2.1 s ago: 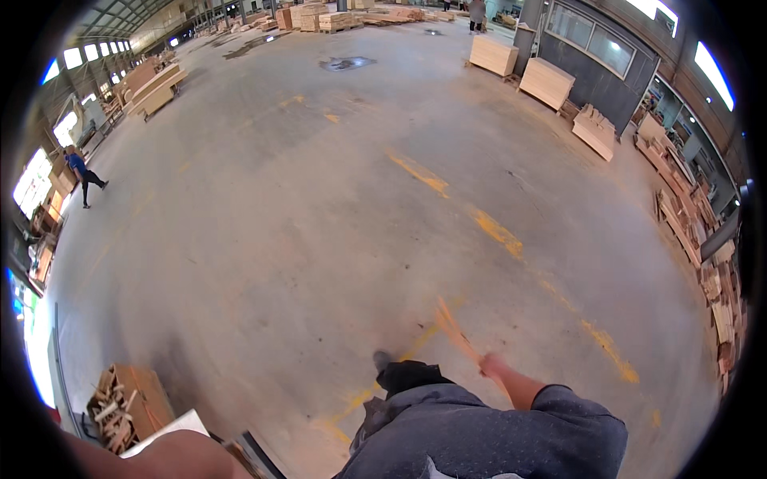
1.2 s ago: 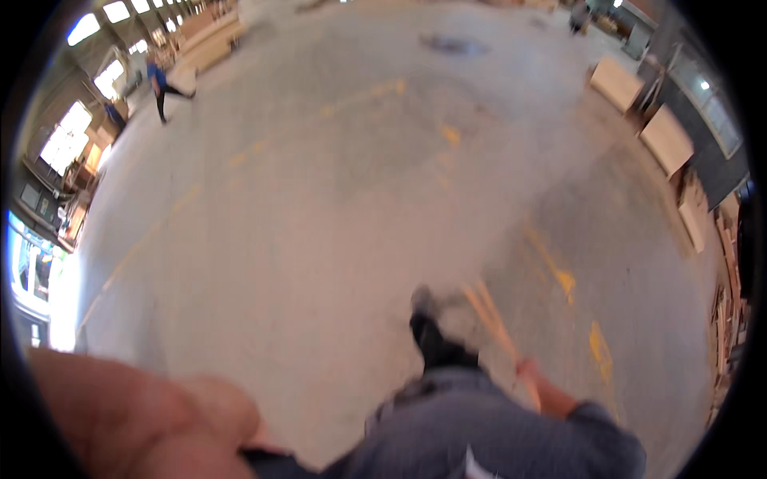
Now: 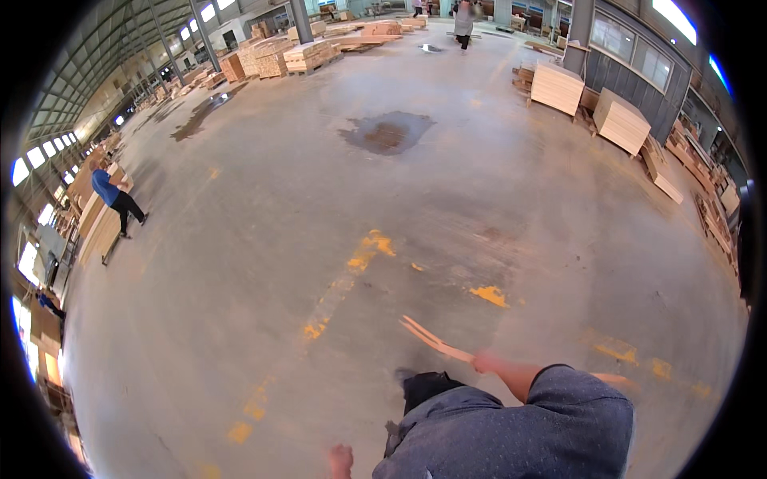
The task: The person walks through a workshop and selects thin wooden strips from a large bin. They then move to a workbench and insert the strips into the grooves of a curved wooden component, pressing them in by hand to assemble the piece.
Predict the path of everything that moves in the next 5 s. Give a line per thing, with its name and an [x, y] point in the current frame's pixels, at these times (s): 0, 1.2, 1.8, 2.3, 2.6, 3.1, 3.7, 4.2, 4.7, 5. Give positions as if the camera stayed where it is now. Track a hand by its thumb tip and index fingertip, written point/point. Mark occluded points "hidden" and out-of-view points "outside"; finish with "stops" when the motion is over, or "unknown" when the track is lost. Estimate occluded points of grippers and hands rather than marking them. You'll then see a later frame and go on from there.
bunch of long thin wooden strips: [467, 357] [262, 218] [224, 194] [201, 167] [197, 164] [188, 155] [150, 153] [143, 149] [137, 149] [137, 148]
left hand: [354, 450]/[347, 445] [212, 290]/[214, 293] [176, 240]/[177, 242] [172, 223]/[174, 227] [167, 214]/[169, 218] [161, 167]/[162, 169] [153, 149]/[154, 151] [145, 147]/[146, 148] [139, 146]/[139, 147] [138, 146]/[139, 146]
right hand: [477, 368]/[480, 367] [263, 220]/[266, 223] [226, 194]/[229, 196] [203, 166]/[204, 168] [199, 162]/[200, 164] [188, 155]/[189, 156] [155, 149]/[156, 150] [146, 145]/[146, 146] stops

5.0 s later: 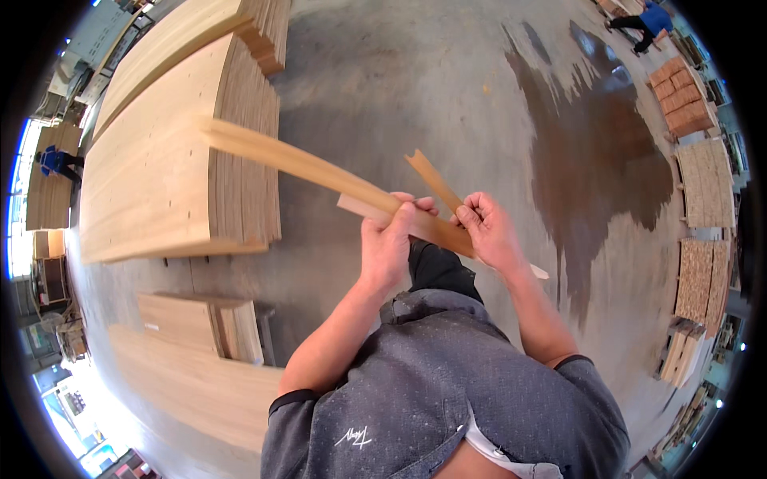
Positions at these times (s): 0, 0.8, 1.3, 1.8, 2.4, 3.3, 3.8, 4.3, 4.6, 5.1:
bunch of long thin wooden strips: [378, 199] outside outside outside outside outside outside outside outside outside
short thin wooden strip: [458, 210] outside outside outside outside outside stops
left hand: [407, 207]/[413, 200] outside outside outside outside outside outside outside outside outside
right hand: [460, 213]/[462, 216] outside outside outside outside outside outside outside outside outside

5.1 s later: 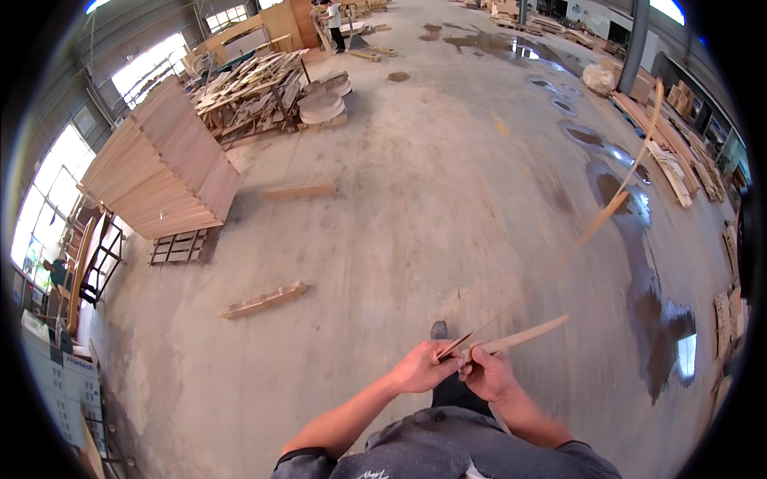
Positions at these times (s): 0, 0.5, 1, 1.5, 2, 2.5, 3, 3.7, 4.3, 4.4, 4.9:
bunch of long thin wooden strips: [479, 331] [392, 139] [390, 109] [367, 114] [382, 80] [392, 60] [400, 42] [395, 39] [391, 30] [391, 29] [381, 25]
short thin wooden strip: [518, 338] [464, 137] [514, 154] [457, 64] [467, 69] [452, 35] [459, 39] [437, 19] [431, 18] [426, 14] [413, 12]
left hand: [459, 360]/[458, 363] [386, 161]/[383, 167] [384, 111]/[382, 118] [368, 114]/[365, 120] [382, 69]/[380, 73] [392, 60]/[391, 62] [401, 42]/[399, 44] [396, 38]/[395, 40] [392, 30]/[392, 31] [392, 29]/[391, 30] [383, 25]/[383, 26]
right hand: [477, 343]/[471, 342] [418, 162]/[416, 166] [479, 176]/[480, 176] [434, 79]/[435, 80] [446, 79]/[447, 80] [437, 44]/[437, 44] [446, 47]/[447, 46] [429, 26]/[429, 26] [424, 25]/[424, 25] [420, 21]/[420, 21] [408, 18]/[408, 18]

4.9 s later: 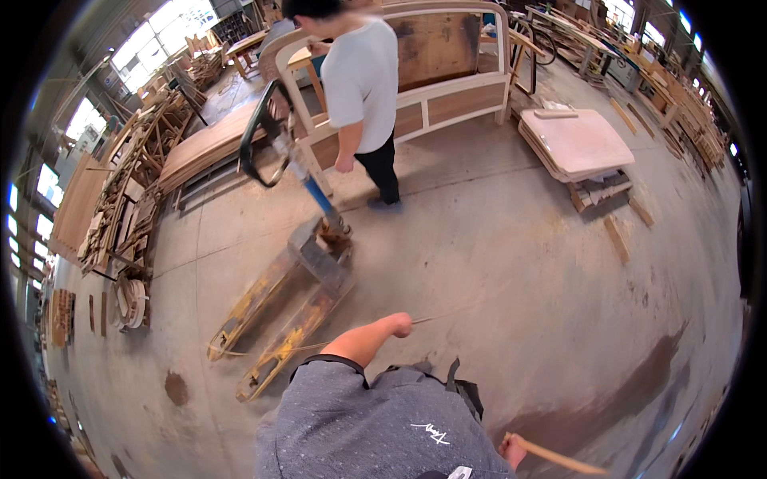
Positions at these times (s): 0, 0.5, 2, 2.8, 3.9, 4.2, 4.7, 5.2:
bunch of long thin wooden strips: [417, 321] [520, 265] [632, 169] [697, 159] [684, 113] [672, 98] [659, 79] [638, 61]
short thin wooden strip: [558, 459] [648, 359] [708, 235] [706, 170] [690, 119] [681, 106] [668, 87] [653, 69]
left hand: [403, 331]/[399, 333] [515, 271]/[506, 274] [628, 169]/[626, 169] [696, 158]/[694, 159] [684, 112]/[683, 112] [673, 99]/[673, 100] [658, 78]/[658, 79] [640, 62]/[639, 62]
right hand: [513, 436]/[512, 435] [608, 350]/[607, 351] [689, 219]/[689, 221] [697, 161]/[696, 161] [686, 116]/[684, 114] [677, 103]/[676, 102] [663, 85]/[662, 84] [649, 67]/[648, 67]

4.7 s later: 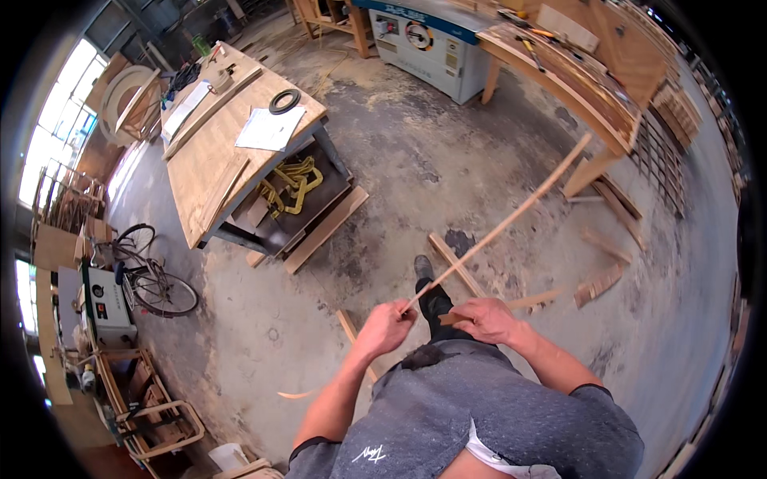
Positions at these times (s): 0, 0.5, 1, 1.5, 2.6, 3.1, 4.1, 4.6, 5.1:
bunch of long thin wooden strips: [429, 287] [327, 144] [280, 78] [234, 68] hidden hidden hidden hidden hidden
short thin wooden strip: [509, 305] [434, 111] [392, 37] [355, 8] [290, 10] outside outside stops
left hand: [412, 316]/[408, 318] [325, 158]/[320, 164] [280, 84]/[277, 87] [236, 71]/[231, 74] [233, 48]/[225, 50] [278, 3]/[279, 2] outside stops
right hand: [459, 325]/[455, 313] [396, 131]/[392, 127] [368, 54]/[366, 53] [338, 22]/[336, 22] [291, 8]/[293, 11] outside outside stops

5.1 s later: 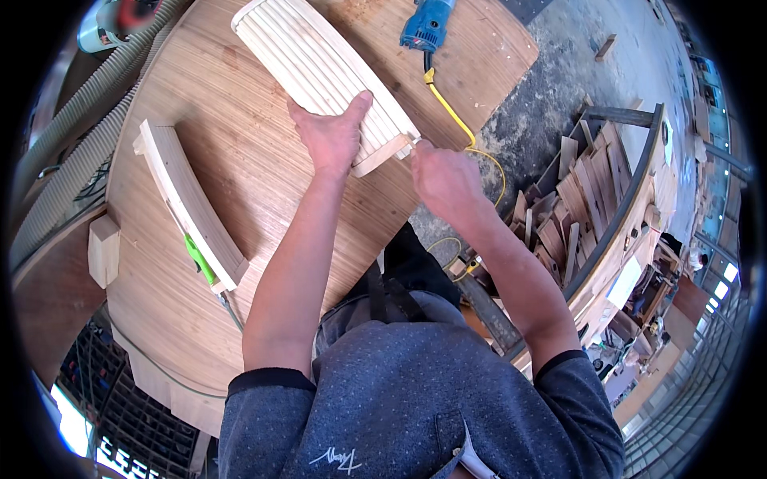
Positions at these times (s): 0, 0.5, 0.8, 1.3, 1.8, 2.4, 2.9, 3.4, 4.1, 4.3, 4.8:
short thin wooden strip: [415, 146] hidden hidden hidden [508, 228] [496, 210] [491, 236] [487, 255] [578, 301] [586, 329] [566, 338]
curved grooved wooden component: [321, 77] [321, 78] [322, 80] [320, 79] [321, 84] [320, 80] [323, 78] [340, 66] [311, 63] [302, 60] [337, 81]
left hand: [367, 97]/[295, 100] [370, 98]/[295, 103] [375, 101]/[296, 105] [375, 100]/[293, 104] [375, 101]/[295, 106] [372, 101]/[293, 105] [372, 100]/[295, 105] [396, 130]/[307, 83] [342, 97]/[304, 57] [337, 102]/[297, 75] [375, 120]/[344, 91]
right hand: [420, 160]/[428, 163] [428, 158]/[433, 162] [424, 152]/[434, 157] [431, 150]/[437, 152] [424, 152]/[434, 155] [414, 145]/[431, 152] [423, 179]/[427, 177] [438, 256]/[433, 249] [533, 295]/[532, 290] [554, 320]/[557, 312] [533, 355]/[538, 348]

